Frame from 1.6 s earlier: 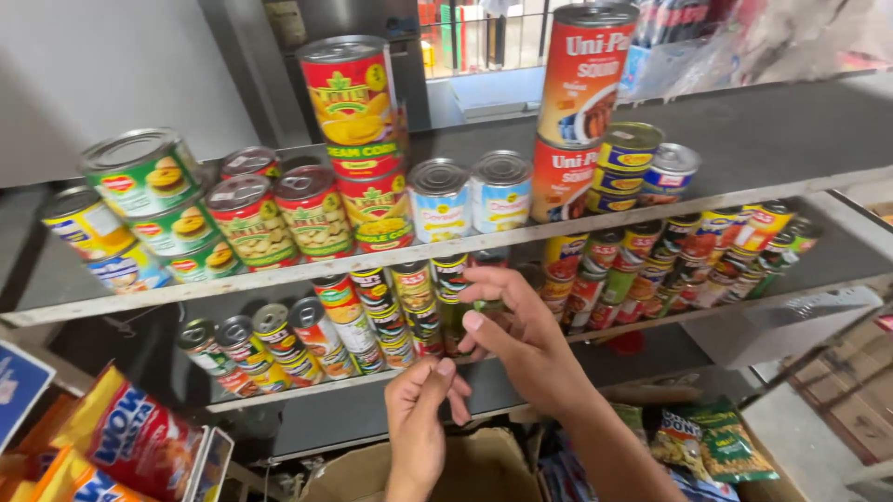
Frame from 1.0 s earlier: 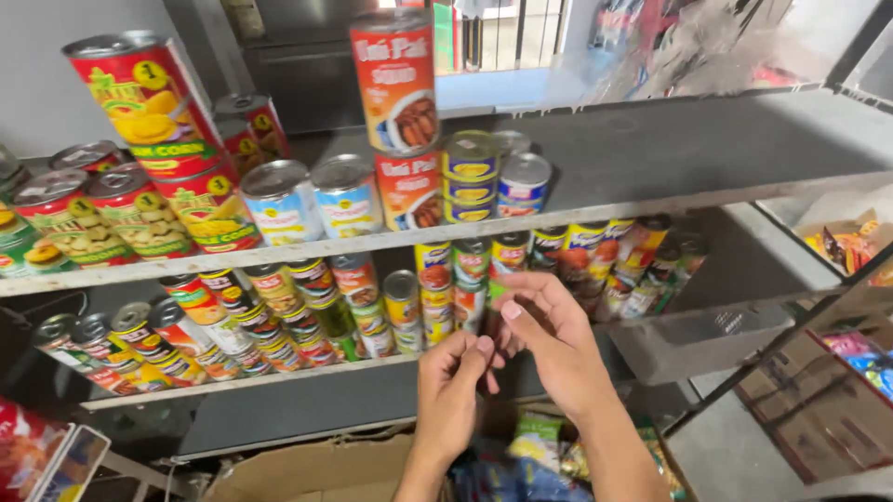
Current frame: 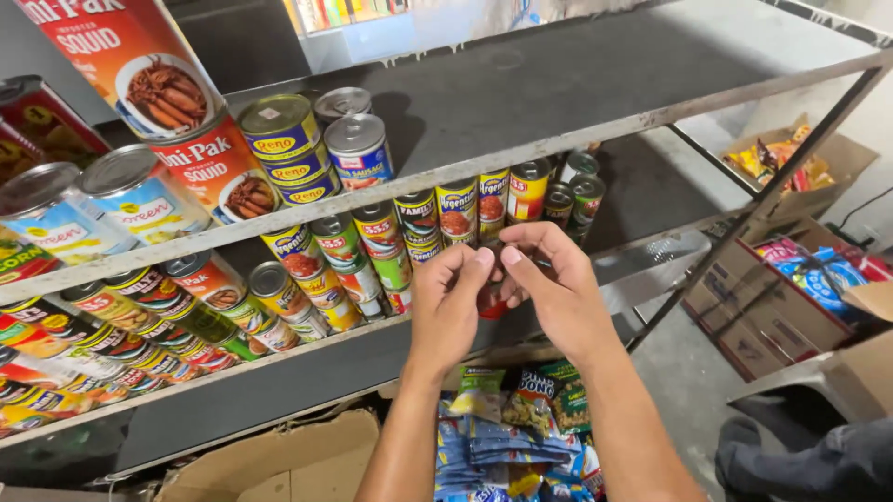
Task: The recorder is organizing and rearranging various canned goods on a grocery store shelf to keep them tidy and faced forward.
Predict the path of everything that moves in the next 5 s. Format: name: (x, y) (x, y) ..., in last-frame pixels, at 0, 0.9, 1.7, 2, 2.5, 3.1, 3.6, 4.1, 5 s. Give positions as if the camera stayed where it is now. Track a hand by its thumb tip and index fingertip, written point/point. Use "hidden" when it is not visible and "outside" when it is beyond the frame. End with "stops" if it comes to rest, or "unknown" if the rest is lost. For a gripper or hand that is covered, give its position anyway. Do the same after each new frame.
green 555 sardines can: (586, 198) (586, 198) (586, 198) (586, 198) (595, 196) (618, 186) (622, 185) (676, 192) (472, 271)
white Century Tuna can: (580, 166) (580, 166) (578, 170) (565, 179) (576, 175) (613, 171) (613, 165) (686, 161) (548, 217)
red Young's Town sardines can: (578, 229) (578, 229) (578, 229) (578, 229) (585, 234) (608, 225) hidden hidden (516, 339)
green Young's Town sardines can: hidden hidden hidden hidden hidden hidden hidden (674, 207) (555, 289)
left hand: (484, 251)/(491, 278) (642, 254)/(597, 232) (635, 249)/(585, 230) (631, 249)/(581, 232) (633, 243)/(578, 228) (634, 206)/(594, 191) (633, 196)/(612, 195) (697, 200)/(667, 177) (519, 288)/(477, 258)
right hand: (509, 251)/(503, 239) (631, 181)/(610, 173) (592, 166)/(558, 170) (576, 166)/(546, 174) (587, 160)/(558, 172) (630, 160)/(598, 159) (631, 165)/(603, 174) (699, 164)/(664, 168) (549, 227)/(522, 223)

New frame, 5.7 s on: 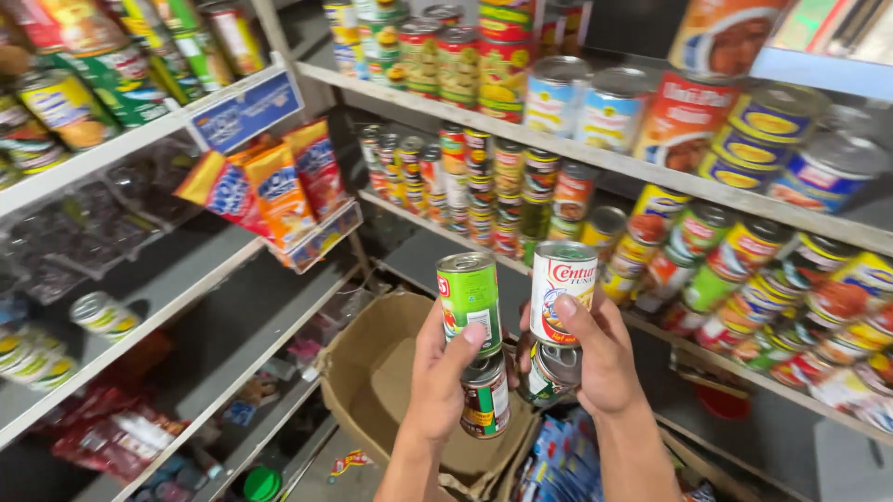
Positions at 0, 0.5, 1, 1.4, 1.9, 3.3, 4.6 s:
green 555 sardines can: (469, 300) (308, 305) (110, 310) outside outside outside outside
white Century Tuna can: (562, 293) (395, 275) (210, 254) (65, 225) outside outside outside
red Young's Town sardines can: (484, 397) (314, 400) (141, 395) outside outside hidden outside
green Young's Town sardines can: (550, 374) (389, 355) (208, 330) (68, 296) outside outside outside
left hand: (481, 329)/(487, 293) (291, 330)/(302, 296) (96, 325)/(97, 290) outside outside outside outside
right hand: (569, 300)/(540, 285) (403, 268)/(358, 270) (192, 242)/(166, 264) (31, 206)/outside outside outside outside

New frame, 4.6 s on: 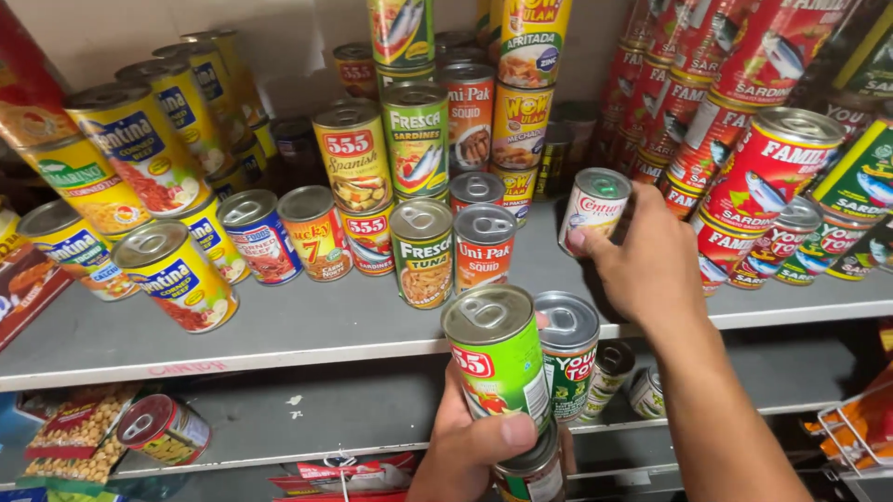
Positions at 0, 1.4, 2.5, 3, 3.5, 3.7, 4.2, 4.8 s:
green 555 sardines can: (498, 360) (505, 339) (518, 338) (554, 340) (801, 339) (876, 333) outside (872, 314)
white Century Tuna can: (594, 212) (573, 163) (588, 157) stops
red Young's Town sardines can: (530, 471) (533, 472) (559, 466) (597, 482) (839, 458) outside outside outside
green Young's Town sardines can: (565, 351) (579, 340) (633, 326) (728, 346) outside outside outside outside
left hand: (517, 423)/(518, 317) (530, 414)/(552, 293) (537, 377)/(534, 289) (611, 391)/(586, 341) (813, 371)/(793, 310) outside/(860, 299) outside/(872, 278) outside/(837, 269)
right hand: (576, 235)/(620, 194) (602, 153)/(597, 132) (631, 347)/(637, 257) (746, 347)/(713, 278) outside outside outside outside

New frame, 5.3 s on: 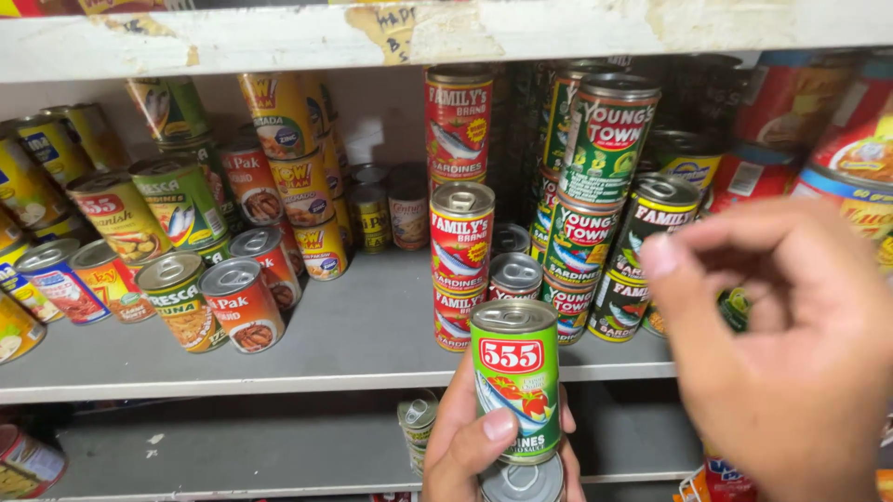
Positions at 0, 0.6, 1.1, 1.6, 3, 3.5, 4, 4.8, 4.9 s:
green 555 sardines can: (515, 379) (603, 377) (680, 369) (688, 420) (691, 376) (660, 364) (521, 384) (571, 416) (602, 406)
red Young's Town sardines can: (522, 482) (589, 490) (545, 456) (570, 449) (571, 401) (536, 397) (404, 411) (379, 353) (415, 353)
left hand: (505, 419)/(528, 324) (559, 405)/(574, 326) (439, 330)/(531, 342) (503, 415)/(521, 336) (542, 374)/(536, 305) (535, 379)/(558, 329) (353, 394)/(434, 364) (398, 410)/(386, 293) (444, 406)/(417, 295)
right hand: (661, 254)/(688, 243) (631, 360)/(591, 311) (763, 323)/(638, 312) (739, 397)/(642, 344) (737, 372)/(669, 333) (706, 358)/(640, 315) (569, 373)/(502, 348) (576, 420)/(556, 373) (601, 412)/(587, 362)

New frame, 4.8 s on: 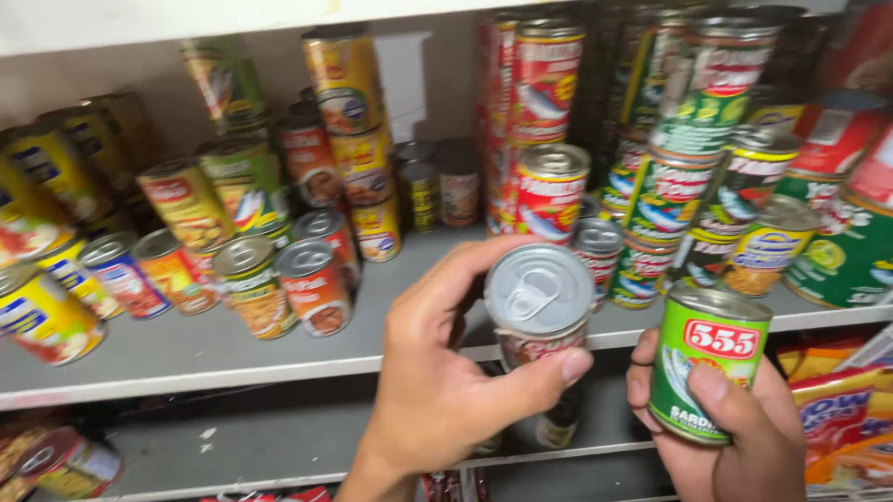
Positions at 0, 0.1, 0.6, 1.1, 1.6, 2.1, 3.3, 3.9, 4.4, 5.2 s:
green 555 sardines can: (709, 365) (726, 356) (629, 336) (430, 264) (418, 270) (406, 275) stops
red Young's Town sardines can: (541, 310) (575, 307) (519, 331) (406, 322) (471, 294) (669, 306) (622, 169) (583, 171) (582, 192) hidden
left hand: (578, 363)/(536, 248) (615, 358)/(571, 248) (565, 362)/(489, 268) (452, 349)/(372, 252) (517, 329)/(440, 216) (699, 341)/(581, 213) (585, 228)/(540, 123) (571, 222)/(534, 131) (568, 224)/(536, 132) (569, 222)/(494, 123)
right hand: (709, 371)/(667, 328) (729, 361)/(696, 316) (610, 370)/(625, 291) (409, 323)/(435, 248) (546, 355)/(536, 304) (704, 331)/(708, 314) (665, 144)/(658, 135) (604, 129)/(603, 122) (598, 130)/(599, 128) (586, 117)/(586, 97)

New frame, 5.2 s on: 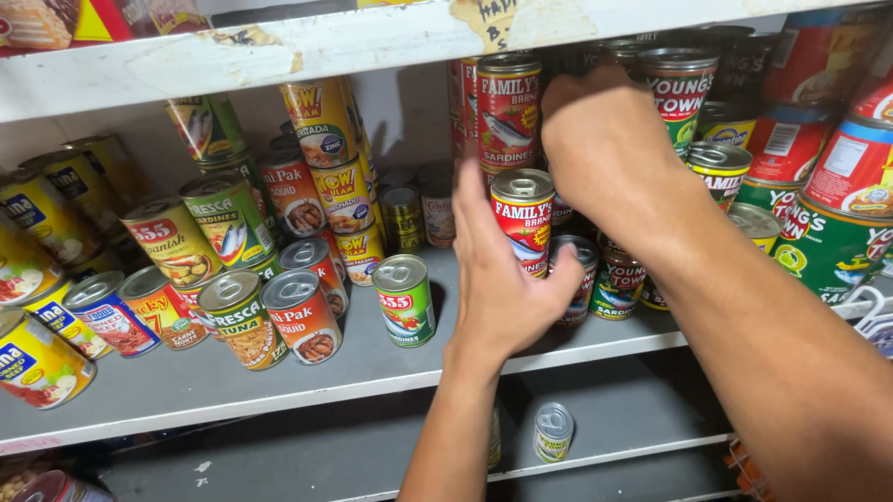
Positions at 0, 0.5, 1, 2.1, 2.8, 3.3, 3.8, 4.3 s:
left hand: (554, 239)/(475, 147) (516, 106)/(482, 43) (517, 100)/(480, 34) (504, 91)/(463, 42) (501, 89)/(453, 38) (500, 92)/(459, 45) (497, 93)/(455, 49) (502, 86)/(466, 53)
right hand: (566, 135)/(565, 117) (558, 124)/(558, 110) (557, 124)/(560, 109) (532, 104)/(543, 94) (524, 99)/(537, 94) (537, 128)/(533, 108) (529, 114)/(533, 99) (531, 110)/(534, 94)

